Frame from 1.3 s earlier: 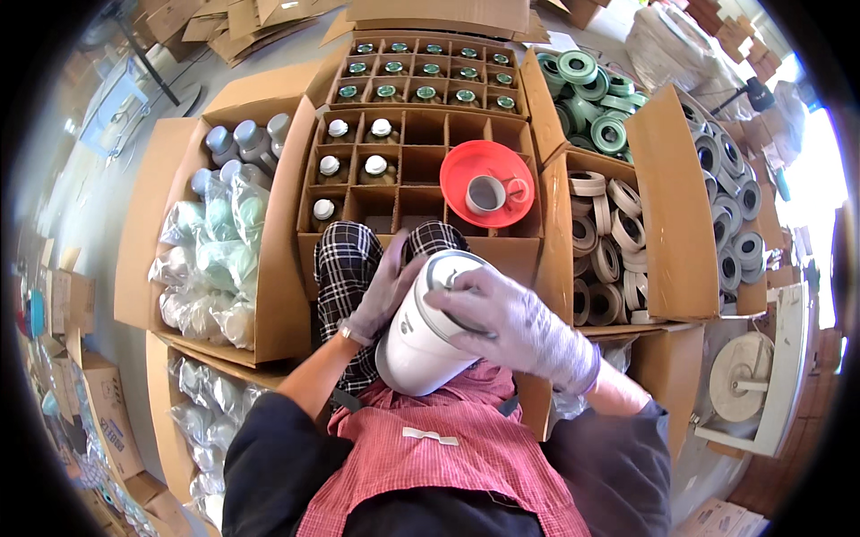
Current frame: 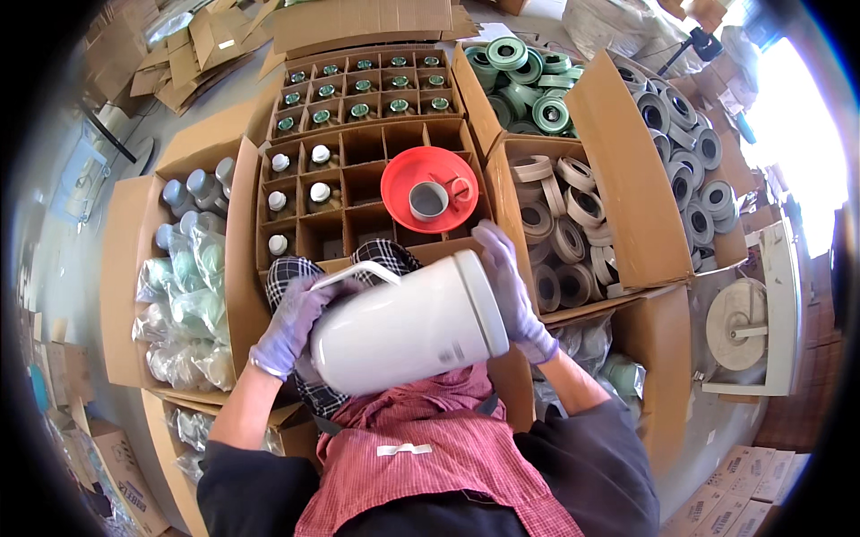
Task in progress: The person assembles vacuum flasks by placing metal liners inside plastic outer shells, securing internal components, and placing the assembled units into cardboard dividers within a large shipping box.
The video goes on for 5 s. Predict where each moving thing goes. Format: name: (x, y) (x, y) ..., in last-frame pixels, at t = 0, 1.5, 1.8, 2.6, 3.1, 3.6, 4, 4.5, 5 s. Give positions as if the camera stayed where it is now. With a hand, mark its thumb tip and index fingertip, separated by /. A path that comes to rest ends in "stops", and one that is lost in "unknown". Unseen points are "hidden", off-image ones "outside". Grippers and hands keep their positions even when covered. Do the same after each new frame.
light grey vacuum flask: (407, 326) (376, 308) (282, 196) (355, 180) (320, 198) (315, 324) (320, 316) (379, 327) (360, 354)
grey cup cap: (427, 201) (427, 201) (433, 203) (415, 271) (355, 311) (338, 289) (322, 269) (301, 241) (325, 277)
clear plastic bag: hidden hidden hidden hidden hidden hidden hidden (469, 323) (418, 207)
left hand: (346, 302)/(366, 296) (296, 300)/(312, 296) (262, 267)/(273, 241) (348, 238)/(349, 210) (274, 251)/(290, 226) (272, 304)/(271, 297) (245, 309)/(253, 296) (339, 318)/(353, 285) (319, 199)/(324, 166)
right hand: (496, 279)/(467, 251) (436, 274)/(412, 216) (433, 224)/(440, 210) (460, 237)/(441, 225) (410, 279)/(419, 243) (366, 315)/(341, 303) (377, 306)/(383, 313) (458, 297)/(462, 293) (456, 151)/(458, 153)

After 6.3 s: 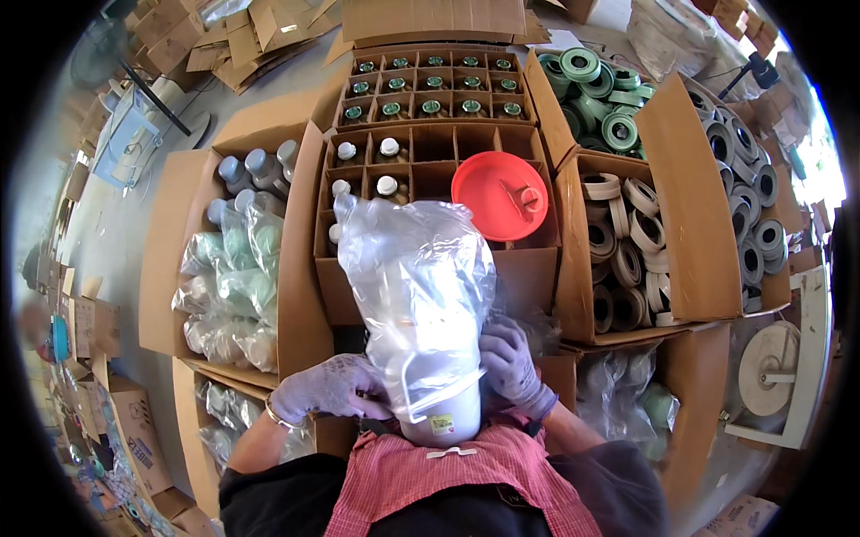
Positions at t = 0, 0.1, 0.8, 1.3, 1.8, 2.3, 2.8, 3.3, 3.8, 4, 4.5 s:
light grey vacuum flask: (430, 365) (428, 375) (545, 364) hidden hidden hidden hidden hidden hidden hidden hidden
clear plastic bag: (417, 289) (413, 295) (573, 342) hidden hidden hidden hidden hidden hidden hidden hidden
bagged cream vacuum flask: hidden hidden hidden hidden (252, 529) (267, 533) (191, 414) (229, 206) (265, 158) (270, 176) (299, 193)
left hand: (382, 417)/(391, 406) (386, 426)/(392, 416) (537, 483)/(547, 475) (225, 367)/(226, 349) (251, 532)/outside (263, 534)/outside (215, 459)/(194, 453) (221, 239)/(234, 229) (248, 248)/(247, 240) (231, 219)/(225, 210) (257, 210)/(251, 193)
right hand: (483, 362)/(480, 353) (485, 376)/(480, 366) (596, 365)/(593, 353) (671, 353)/(675, 350) (607, 313)/(608, 307) (622, 268)/(622, 262) (290, 441)/(258, 349) (320, 184)/(320, 168) (281, 175)/(282, 174) (286, 186)/(291, 182) (314, 231)/(301, 224)

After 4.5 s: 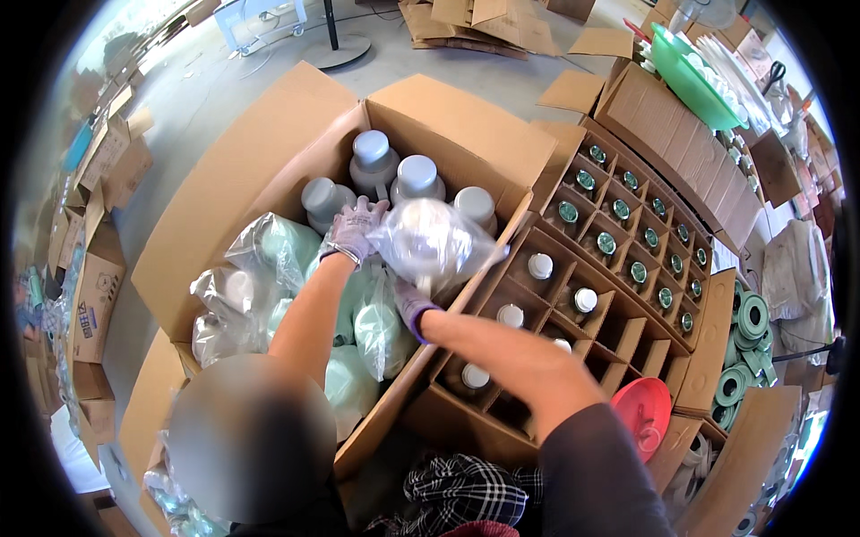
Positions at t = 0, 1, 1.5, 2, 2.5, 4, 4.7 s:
bagged cream vacuum flask: (430, 244) (400, 283) stops
light grey vacuum flask: (365, 239) (585, 409) outside outside (499, 536) outside outside
grey cup cap: (363, 222) (404, 490) (621, 440) stops
silver liner with white stopper: (560, 348) (560, 348) (560, 348) (560, 348) (538, 352) outside hidden
left hand: (372, 239)/(378, 208) (385, 489)/(383, 433) outside/(525, 501) outside/(555, 529) (509, 413)/(512, 394) outside unknown
right hand: (415, 290)/(406, 271) (716, 428)/(693, 393) (611, 445)/(614, 434) (584, 387)/(600, 369) (531, 355)/(540, 337) outside unknown

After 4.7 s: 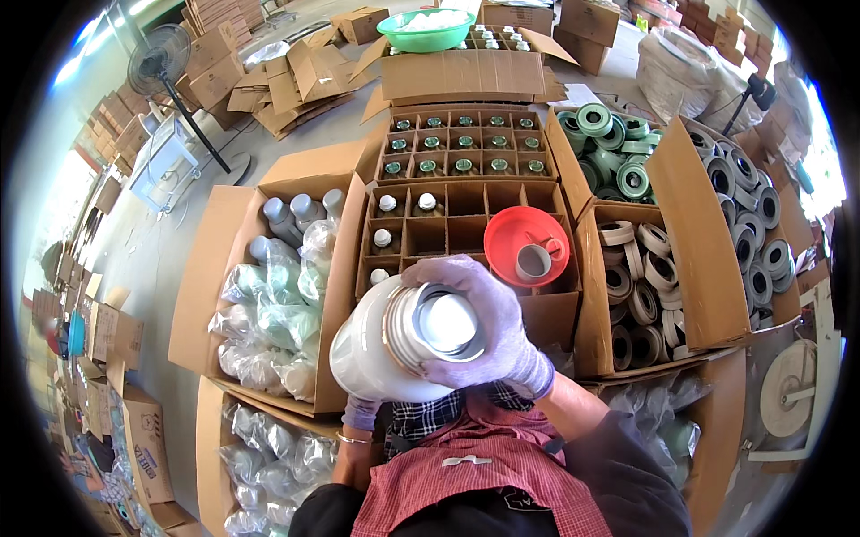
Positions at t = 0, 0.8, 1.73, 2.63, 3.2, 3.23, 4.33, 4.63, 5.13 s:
light grey vacuum flask: (396, 342) (453, 336) (413, 313) (451, 372) (456, 372) stops
silver liner with white stopper: (445, 324) (505, 317) hidden hidden hidden hidden hidden (455, 331) (455, 331)
grey threaded base ring: hidden hidden hidden hidden hidden hidden (770, 251) (574, 211) (467, 207)
right hand: (421, 375)/(420, 276) (489, 369)/(488, 261) (494, 363)/(503, 336) (541, 285)/(544, 281) (616, 309)/(636, 290) (616, 306)/(634, 287) (748, 253)/(779, 253) (553, 257)/(564, 219) (482, 240)/(488, 193)

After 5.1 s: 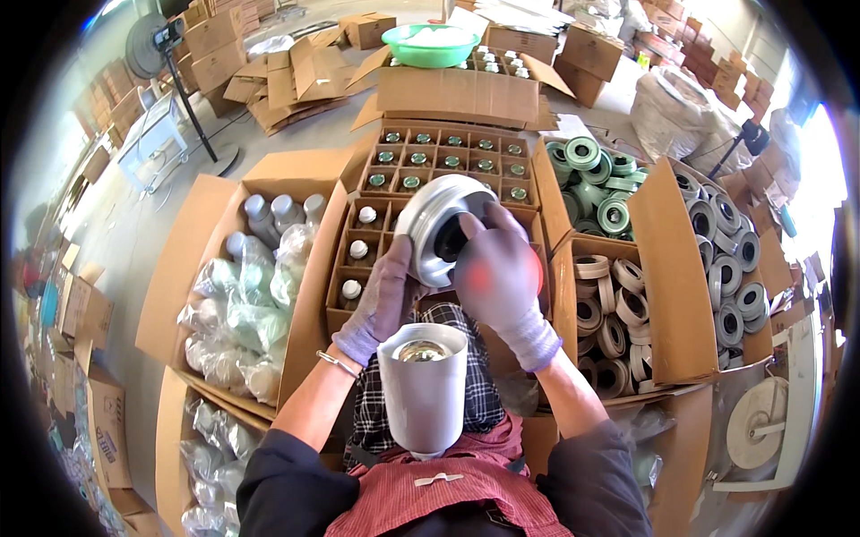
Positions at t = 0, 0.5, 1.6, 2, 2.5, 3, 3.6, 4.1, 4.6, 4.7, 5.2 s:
light grey vacuum flask: (423, 389) (423, 389) (420, 388) (434, 398) (441, 391) (439, 393) (467, 419) (457, 371) (459, 375) (450, 385) (447, 373)
grey threaded base ring: (449, 231) (414, 327) (416, 335) (428, 354) (446, 343) (446, 349) (530, 392) (527, 360) (530, 377) (518, 365) (511, 346)
left hand: (400, 236)/(437, 237) (394, 357)/(407, 312) (379, 310)/(404, 315) (398, 336)/(416, 330) (423, 303)/(452, 317) (410, 336)/(415, 315) (436, 389)/(450, 397) (403, 353)/(414, 343) (426, 356)/(435, 343) (399, 353)/(416, 356) (393, 339)/(405, 336)
right hand: (460, 264)/(472, 220) (481, 289)/(470, 286) (449, 319)/(429, 320) (443, 329)/(433, 342) (465, 337)/(455, 325) (428, 330)/(415, 298) (515, 394)/(502, 354) (531, 349)/(495, 314) (529, 316)/(500, 328) (519, 351)/(501, 311) (523, 367)/(493, 307)

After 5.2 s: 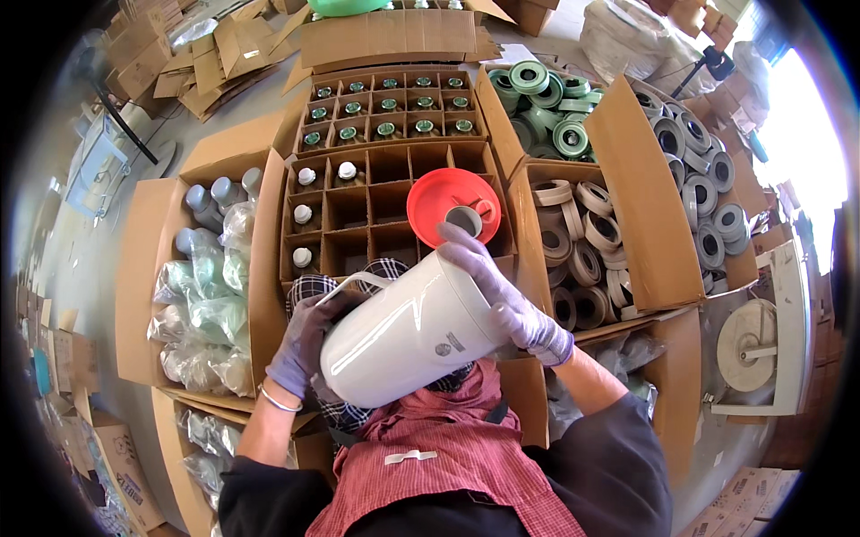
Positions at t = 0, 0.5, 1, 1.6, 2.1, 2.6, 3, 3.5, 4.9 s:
light grey vacuum flask: (410, 332) (297, 210) (346, 195) (324, 193) (328, 334) (325, 333) (321, 321) (329, 334) (374, 361)
grey cup cap: (462, 223) (463, 228) (427, 242) (418, 252) hidden hidden hidden hidden (338, 292)
grey threaded base ring: (473, 293) (259, 121) (291, 157) (262, 148) (366, 313) (352, 311) (348, 296) (378, 317) hidden
red T-handle tool: (482, 208) (482, 208) (482, 208) (482, 208) (472, 209) (481, 207) (416, 255) (367, 285) (447, 202)
left hand: (345, 304)/(358, 298) (272, 276)/(289, 249) (341, 241)/(366, 219) (325, 252)/(345, 224) (249, 328)/(256, 320) (268, 334)/(271, 330) (277, 310)/(286, 308) (267, 310)/(275, 305) (360, 208)/(371, 211)
right hand: (487, 317)/(444, 251) (463, 244)/(469, 232) (414, 269)/(418, 230) (402, 290)/(438, 228) (462, 215)/(473, 205) (480, 197)/(476, 201) (413, 264)/(401, 253) (370, 306)/(367, 294) (451, 232)/(453, 235)

